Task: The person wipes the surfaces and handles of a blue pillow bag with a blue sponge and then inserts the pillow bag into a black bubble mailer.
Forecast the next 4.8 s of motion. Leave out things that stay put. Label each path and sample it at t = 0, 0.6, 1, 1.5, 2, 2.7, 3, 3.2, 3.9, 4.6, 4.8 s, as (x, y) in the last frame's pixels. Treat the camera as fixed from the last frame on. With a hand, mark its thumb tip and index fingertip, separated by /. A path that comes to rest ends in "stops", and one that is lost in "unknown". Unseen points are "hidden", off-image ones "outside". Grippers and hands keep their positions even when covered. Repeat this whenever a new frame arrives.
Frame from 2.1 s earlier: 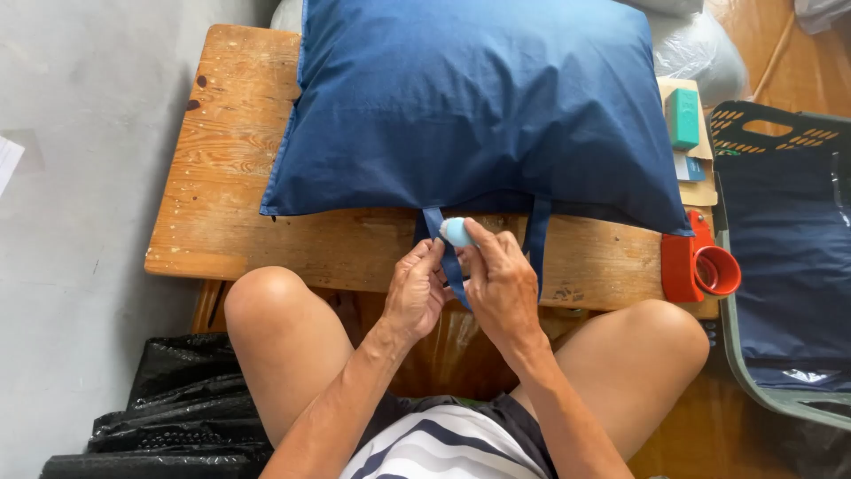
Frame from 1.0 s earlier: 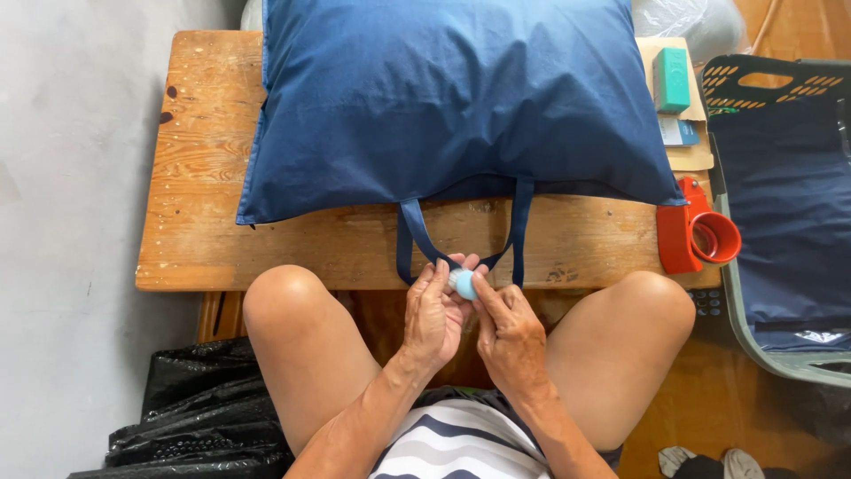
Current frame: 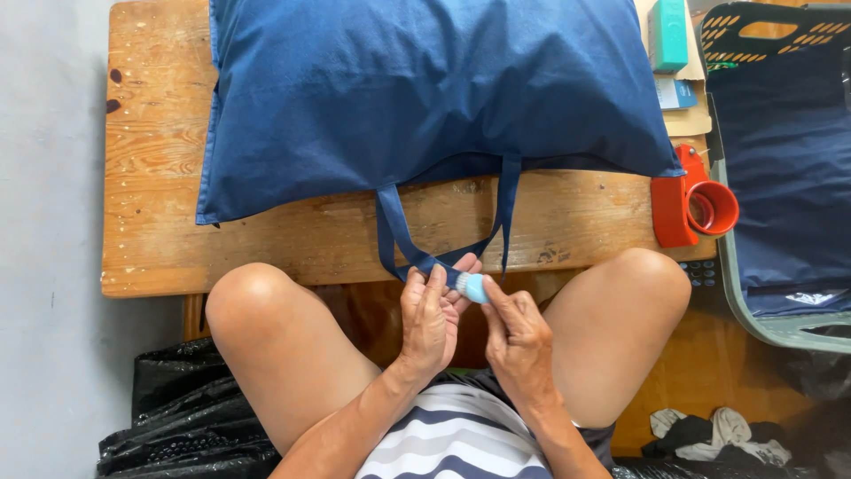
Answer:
small light blue brush: (476, 290) (522, 290) (522, 280) (507, 283) (456, 290) (469, 273) (487, 249) (464, 290) (471, 278) (482, 256) (512, 207)
left hand: (439, 268)/(441, 275) (419, 262)/(421, 241) (415, 278)/(406, 278) (445, 323)/(448, 323) (423, 328)/(410, 315) (442, 320)/(433, 307) (440, 313)/(436, 321) (438, 313)/(434, 326) (439, 319)/(429, 330) (439, 319)/(428, 333) (442, 325)/(431, 338)
right hand: (489, 305)/(485, 277) (515, 296)/(529, 273) (488, 278)/(499, 275) (472, 294)/(485, 290) (468, 300)/(462, 282) (473, 281)/(472, 265) (494, 261)/(491, 249) (463, 293)/(460, 284) (476, 277)/(474, 265) (488, 262)/(484, 247) (524, 211)/(522, 207)

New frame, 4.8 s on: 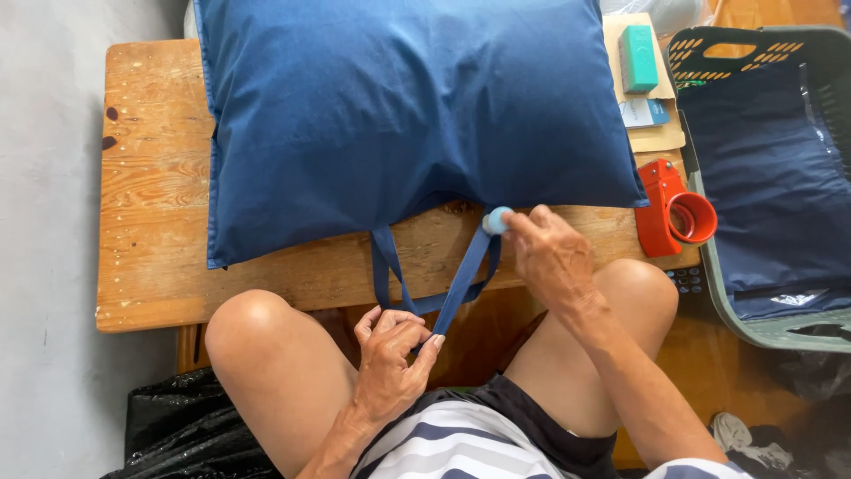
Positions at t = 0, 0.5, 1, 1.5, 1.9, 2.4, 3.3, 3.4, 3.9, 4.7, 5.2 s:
blue pillow bag with handles and clear front: (412, 108) (412, 103) (409, 102) (412, 102) (414, 101) (418, 103) (434, 79) (423, 80) (415, 78) (409, 83) (403, 81)
small light blue brush: (500, 222) (492, 207) (499, 210) (530, 215) (500, 384) (497, 384) (466, 303) (469, 284) (431, 32) (421, 72) (479, 127)
left hand: (439, 341)/(429, 354) (438, 342)/(429, 355) (438, 341)/(428, 355) (442, 349)/(431, 364) (442, 353)/(435, 359) (443, 350)/(432, 364) (427, 70)/(394, 77) (418, 20)/(399, 23) (411, 18)/(407, 26) (406, 21)/(400, 16) (406, 18)/(395, 18)
right hand: (512, 226)/(510, 222) (507, 212)/(492, 201) (512, 209)/(508, 208) (543, 219)/(540, 220) (511, 383)/(485, 381) (509, 378)/(482, 378) (473, 306)/(457, 295) (475, 290)/(463, 274) (449, 43)/(438, 13) (438, 84)/(423, 63) (495, 144)/(484, 114)

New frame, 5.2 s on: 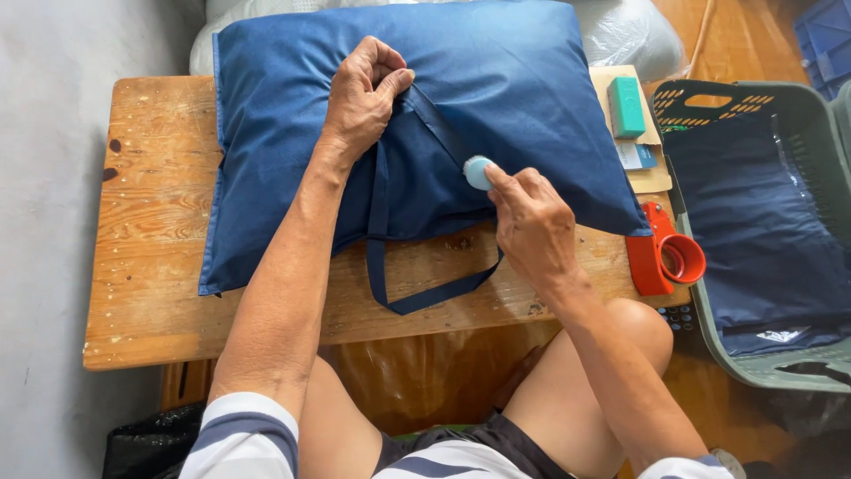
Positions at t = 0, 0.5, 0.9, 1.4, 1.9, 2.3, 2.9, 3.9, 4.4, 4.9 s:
small light blue brush: (483, 174) (498, 215) (486, 229) (439, 117) (477, 185) (412, 83) (508, 90) (514, 104) (504, 138) (522, 156)
left hand: (415, 72)/(404, 73) (415, 73)/(403, 75) (410, 71)/(400, 73) (409, 71)/(398, 74) (410, 77)/(400, 81) (400, 74)/(398, 66) (453, 90)/(459, 60) (451, 25)/(488, 33) (453, 101)/(457, 70) (454, 103)/(458, 79)
right hand: (498, 190)/(488, 163) (505, 226)/(500, 209) (495, 237)/(486, 217) (448, 131)/(441, 107) (486, 196)/(480, 176) (423, 97)/(417, 71) (510, 119)/(512, 83) (533, 128)/(534, 88) (520, 154)/(517, 122) (538, 177)/(539, 145)

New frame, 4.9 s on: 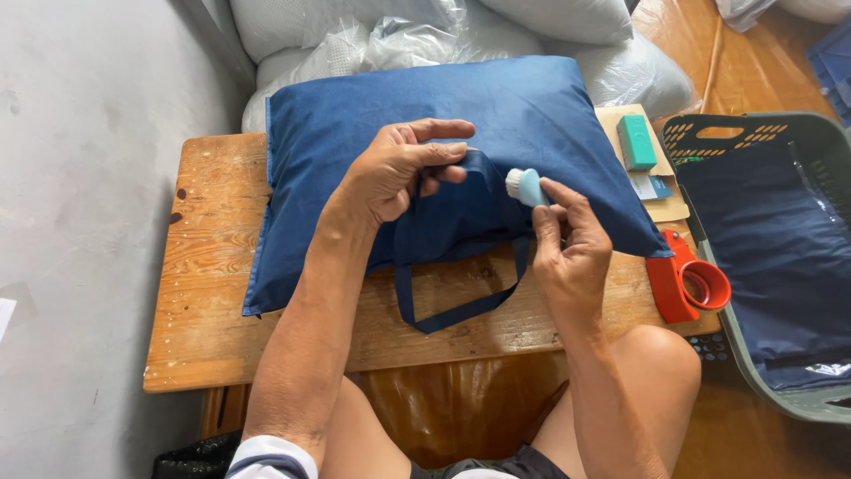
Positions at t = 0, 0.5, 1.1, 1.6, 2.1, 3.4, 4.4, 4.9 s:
small light blue brush: (529, 190) (528, 173) (481, 185) (452, 170) (430, 202) (419, 253) (410, 344) (649, 176)
left hand: (466, 149)/(470, 128) (478, 141)/(503, 139) (507, 132)/(501, 110) (484, 107)/(480, 80) (468, 101)/(460, 90) (467, 109)/(456, 100) (466, 111)/(457, 102) (461, 140)/(438, 177)
right hand: (545, 208)/(543, 181) (541, 190)/(536, 161) (496, 201)/(488, 172) (467, 185)/(458, 159) (438, 208)/(429, 201) (445, 257)/(420, 246) (422, 343)/(409, 340) (633, 179)/(644, 181)

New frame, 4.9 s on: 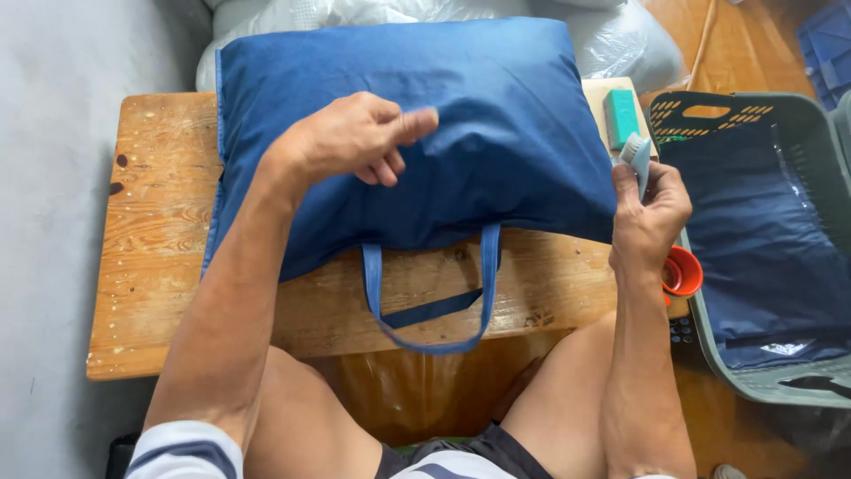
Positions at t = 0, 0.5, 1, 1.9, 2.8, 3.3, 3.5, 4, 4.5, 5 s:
blue pillow bag with handles and clear front: (410, 137) (420, 145) (411, 144) (420, 175) (416, 174) (399, 166) (402, 168) (422, 147) (377, 150) (321, 215)
small light blue brush: (637, 161) (577, 229) (412, 299) (409, 351) (485, 311) (531, 284) (515, 294) (515, 261) (385, 352) (365, 348)
left hand: (437, 116)/(411, 156) (351, 180)/(352, 107) (333, 177)/(308, 142) (385, 367)/(394, 364) (376, 366)/(389, 374) (376, 360)/(365, 355) (358, 282)/(306, 251) (328, 209)/(308, 182) (398, 253)/(366, 247) (442, 384)/(438, 376)
right hand: (620, 163)/(632, 165) (551, 250)/(569, 253) (410, 313)/(420, 324) (410, 356)/(410, 343) (485, 317)/(493, 308) (521, 290)/(544, 281) (520, 254)/(508, 273) (468, 258)/(478, 275) (401, 333)/(394, 343) (400, 345)/(390, 334)

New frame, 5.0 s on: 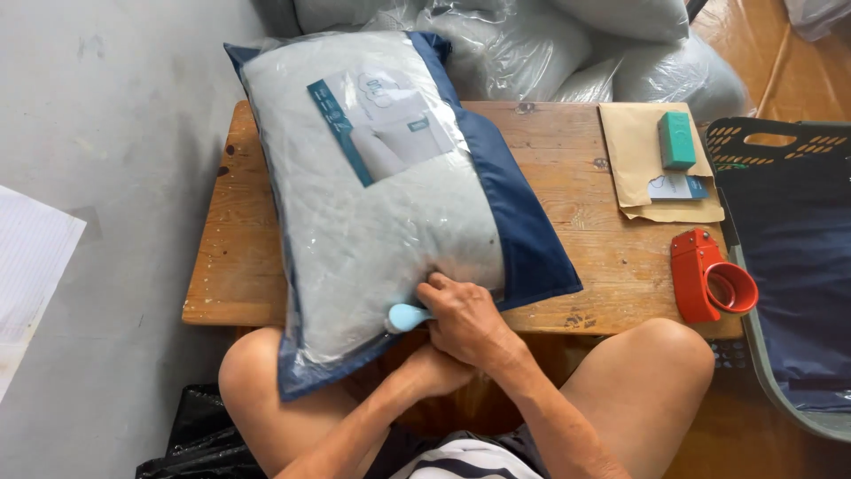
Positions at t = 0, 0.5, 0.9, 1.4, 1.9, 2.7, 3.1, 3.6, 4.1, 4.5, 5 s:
blue pillow bag with handles and clear front: (386, 197) (383, 197) (402, 189) (448, 159) (458, 177) (451, 154) (439, 105) (454, 124) (447, 128) (437, 121) (464, 122)
small light blue brush: (411, 317) (561, 233) (562, 284) (586, 219) (444, 346) (444, 304) (440, 232) (444, 282) (495, 266) (644, 140) (581, 247)
left hand: (477, 364)/(474, 358) (344, 271)/(274, 248) (343, 285)/(327, 281) (431, 247)/(380, 238) (418, 339)/(433, 344) (399, 312)/(419, 311) (403, 244)/(414, 246) (408, 277)/(417, 287) (415, 283)/(411, 290) (418, 276)/(408, 278) (387, 270)/(373, 272)
right hand: (442, 319)/(435, 306) (546, 237)/(545, 246) (514, 278)/(555, 280) (565, 227)/(590, 212) (447, 358)/(443, 332) (451, 318)/(447, 283) (436, 235)/(430, 212) (438, 285)/(438, 271) (493, 271)/(510, 252) (630, 142)/(630, 141) (578, 265)/(584, 264)

